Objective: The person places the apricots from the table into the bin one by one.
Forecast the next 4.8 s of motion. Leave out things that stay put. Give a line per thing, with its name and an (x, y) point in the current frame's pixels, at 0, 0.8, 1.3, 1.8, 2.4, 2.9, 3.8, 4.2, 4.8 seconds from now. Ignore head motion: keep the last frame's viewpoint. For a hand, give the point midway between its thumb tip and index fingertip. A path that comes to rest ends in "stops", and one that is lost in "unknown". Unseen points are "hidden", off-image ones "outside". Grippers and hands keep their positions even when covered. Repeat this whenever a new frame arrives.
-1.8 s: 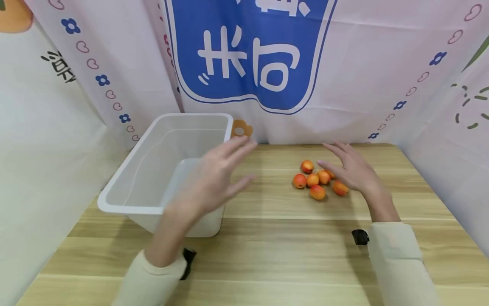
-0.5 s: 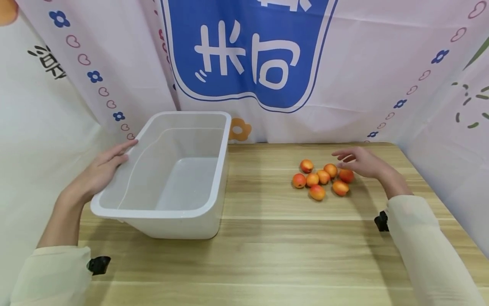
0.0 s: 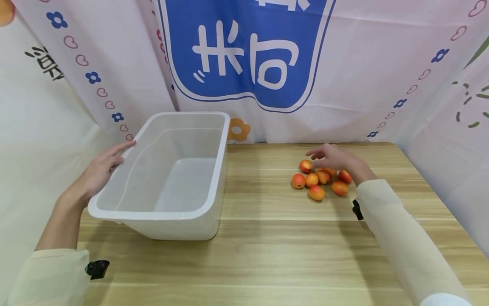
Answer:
orange-red apricot: (306, 166) (304, 161) (300, 152) (287, 149) (266, 144) (242, 137) (197, 141) (177, 156) (173, 171)
right hand: (302, 161) (295, 161) (292, 152) (280, 148) (259, 144) (237, 137) (190, 139) (169, 156) (164, 170)

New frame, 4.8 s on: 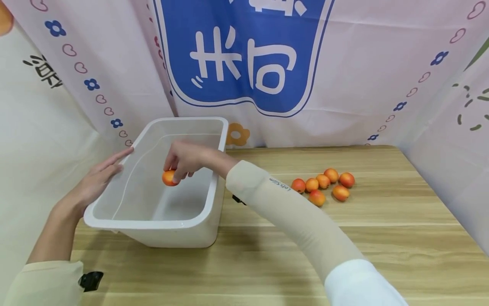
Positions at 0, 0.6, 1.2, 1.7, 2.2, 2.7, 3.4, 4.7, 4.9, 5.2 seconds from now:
orange-red apricot: (170, 178) (179, 180) (186, 195) stops
orange-red apricot: (299, 185) (299, 185) (299, 185) (299, 185) (299, 185) (299, 185) (298, 186) (293, 178) (290, 174) (287, 168)
right hand: (162, 176) (168, 179) (170, 176) (183, 169) (233, 161) (268, 168) (288, 186) (281, 180) (280, 176) (275, 170)

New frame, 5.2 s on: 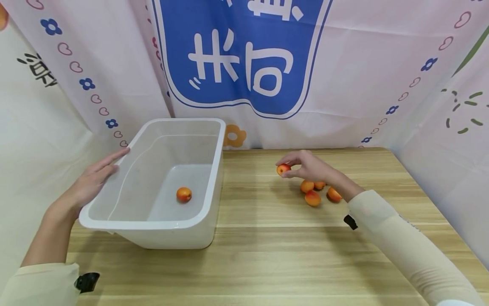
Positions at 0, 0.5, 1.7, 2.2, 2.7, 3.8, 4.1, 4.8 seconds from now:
orange-red apricot: (283, 169) (280, 160) (250, 135) (234, 129) (210, 135) (175, 158) stops
right hand: (272, 171) (270, 162) (243, 137) (226, 129) (201, 135) (166, 159) stops

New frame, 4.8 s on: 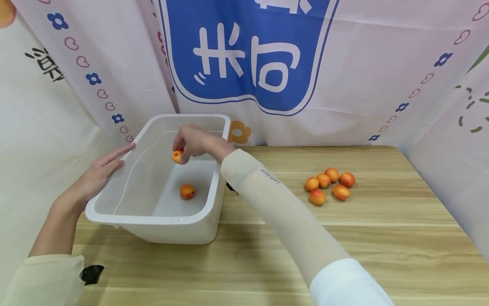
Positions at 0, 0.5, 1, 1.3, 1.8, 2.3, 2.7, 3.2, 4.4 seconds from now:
orange-red apricot: (179, 156) (183, 160) (196, 181) stops
right hand: (171, 158) (176, 163) (177, 156) (178, 151) (209, 145) (259, 156) (294, 159) (321, 167) (322, 174)

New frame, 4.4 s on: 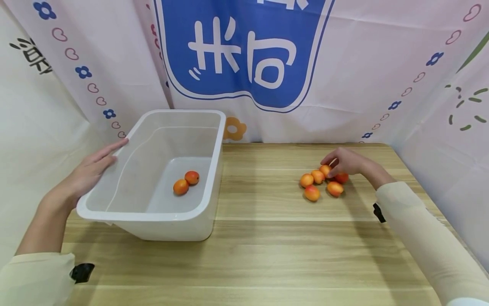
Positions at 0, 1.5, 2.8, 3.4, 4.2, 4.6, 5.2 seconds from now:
orange-red apricot: (325, 171) (321, 158) (289, 148) (270, 142) (240, 131) (219, 130) (191, 137)
right hand: (317, 171) (307, 161) (279, 148) (261, 143) (231, 131) (209, 128) (180, 135)

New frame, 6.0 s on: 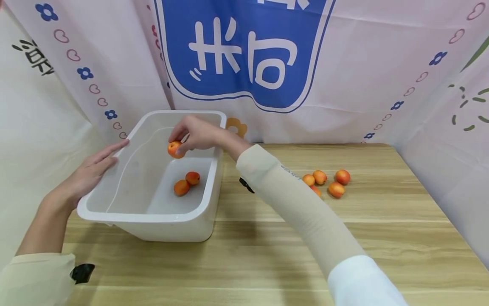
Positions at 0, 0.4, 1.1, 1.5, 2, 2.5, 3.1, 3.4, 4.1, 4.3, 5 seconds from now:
orange-red apricot: (176, 150) (178, 152) (181, 155) (181, 156) (184, 163) stops
right hand: (167, 148) (167, 152) (168, 154) (169, 157) (171, 151) (178, 146) (236, 152) (263, 156) (303, 164) (311, 168) (311, 176)

